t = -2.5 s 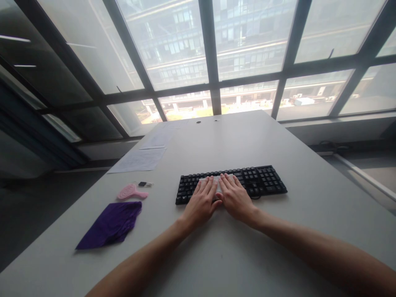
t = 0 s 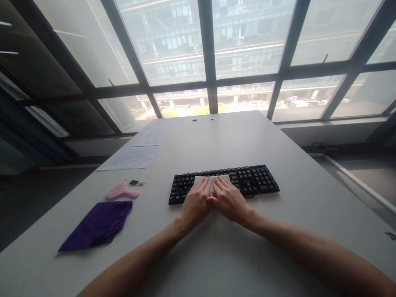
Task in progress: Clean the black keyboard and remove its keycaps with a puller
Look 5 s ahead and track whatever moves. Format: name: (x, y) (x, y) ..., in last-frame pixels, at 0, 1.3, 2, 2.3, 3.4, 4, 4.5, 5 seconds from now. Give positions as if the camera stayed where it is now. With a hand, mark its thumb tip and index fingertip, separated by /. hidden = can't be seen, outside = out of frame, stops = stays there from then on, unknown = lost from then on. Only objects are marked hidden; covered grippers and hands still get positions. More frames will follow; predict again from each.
white cleaning wipe: (212, 181) (216, 180) (217, 180) (217, 180) (214, 179) (225, 172) (226, 170) (229, 176)
left hand: (210, 192)/(213, 182) (217, 197)/(218, 181) (218, 199)/(220, 181) (218, 198)/(219, 182) (214, 192)/(213, 179) (225, 182)/(227, 170) (226, 181)/(229, 171) (234, 198)/(233, 180)
right hand: (208, 198)/(211, 183) (213, 190)/(218, 181) (210, 193)/(216, 180) (211, 192)/(216, 179) (211, 193)/(215, 179) (221, 179)/(227, 171) (220, 178)/(225, 169) (223, 189)/(228, 176)

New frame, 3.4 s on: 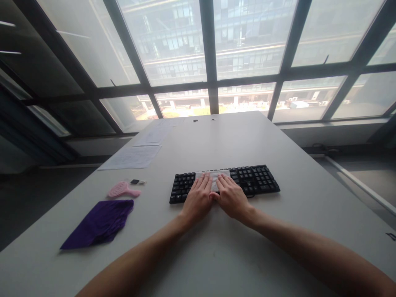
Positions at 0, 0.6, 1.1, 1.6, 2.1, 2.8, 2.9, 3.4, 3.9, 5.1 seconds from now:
white cleaning wipe: (214, 179) (226, 172) (226, 170) (230, 176) (232, 185) (224, 180) (225, 180) (227, 183) (221, 185) (218, 187)
left hand: (214, 192)/(214, 178) (226, 181)/(227, 170) (227, 180)/(229, 171) (235, 197)/(233, 180) (236, 204)/(234, 187) (232, 200)/(225, 182) (231, 200)/(226, 182) (229, 203)/(229, 185) (226, 209)/(222, 187) (224, 210)/(221, 188)
right hand: (211, 192)/(215, 179) (222, 178)/(228, 171) (221, 178)/(226, 169) (224, 189)/(228, 176) (227, 202)/(231, 184) (222, 198)/(224, 181) (222, 199)/(224, 181) (221, 200)/(227, 183) (216, 207)/(221, 186) (217, 209)/(218, 188)

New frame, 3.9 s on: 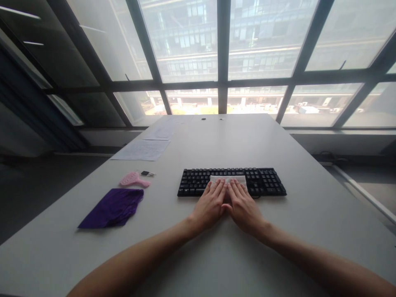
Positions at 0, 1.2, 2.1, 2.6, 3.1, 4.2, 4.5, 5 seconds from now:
white cleaning wipe: (228, 183) (225, 184) (228, 181) (235, 183) (235, 184) stops
left hand: (231, 206)/(228, 185) (230, 207)/(227, 186) (228, 196)/(231, 183) (240, 193)/(243, 181) (235, 193)/(244, 185) (241, 192)/(240, 194) stops
right hand: (222, 204)/(227, 184) (223, 205)/(225, 185) (238, 189)/(227, 181) (245, 193)/(238, 180) (246, 192)/(237, 185) (244, 192)/(241, 193) (242, 194)/(241, 197) (242, 194)/(241, 197)

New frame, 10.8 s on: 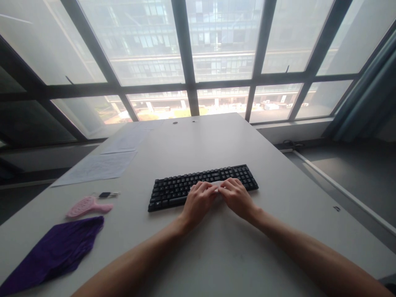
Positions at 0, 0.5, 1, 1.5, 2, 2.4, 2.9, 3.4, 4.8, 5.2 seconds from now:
white cleaning wipe: (216, 185) (224, 188) (223, 190) (223, 190) (216, 179) (221, 177) (225, 173) (225, 174) (223, 176) (227, 178)
black keyboard: (205, 186) (205, 186) (205, 186) (205, 186) (205, 186) (205, 186) (204, 186) (204, 187) (195, 190) (197, 190)
left hand: (216, 193)/(219, 190) (217, 195)/(221, 189) (218, 197)/(223, 190) (217, 197)/(224, 190) (217, 193)/(213, 179) (220, 191)/(220, 179) (228, 183)/(227, 171) (231, 188)/(226, 172) (231, 193)/(227, 175) (230, 195)/(230, 177)
right hand: (221, 192)/(220, 194) (236, 184)/(234, 188) (231, 190)/(229, 194) (230, 189)/(231, 194) (218, 198)/(218, 181) (224, 184)/(228, 174) (223, 183)/(225, 170) (225, 186)/(225, 172) (222, 189)/(224, 173) (224, 191)/(228, 176)

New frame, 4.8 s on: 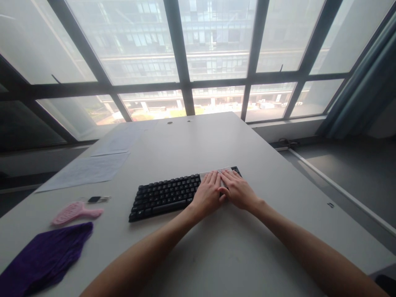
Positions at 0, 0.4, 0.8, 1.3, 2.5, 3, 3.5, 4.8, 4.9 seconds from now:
white cleaning wipe: (218, 177) (222, 179) (224, 179) (223, 180) (222, 180) (225, 181) stops
black keyboard: (190, 191) (192, 191) (192, 191) (189, 198) (184, 199) stops
left hand: (227, 194)/(223, 175) (226, 195)/(226, 177) (227, 197)/(226, 178) (226, 196)/(225, 179) (230, 190)/(226, 176) (231, 194)/(229, 180) stops
right hand: (217, 190)/(219, 173) (219, 192)/(224, 176) (220, 193)/(226, 178) (220, 194)/(226, 179) (224, 188)/(225, 174) (226, 191)/(227, 178) (239, 191)/(228, 178) (232, 189)/(228, 176) (233, 189)/(227, 177)

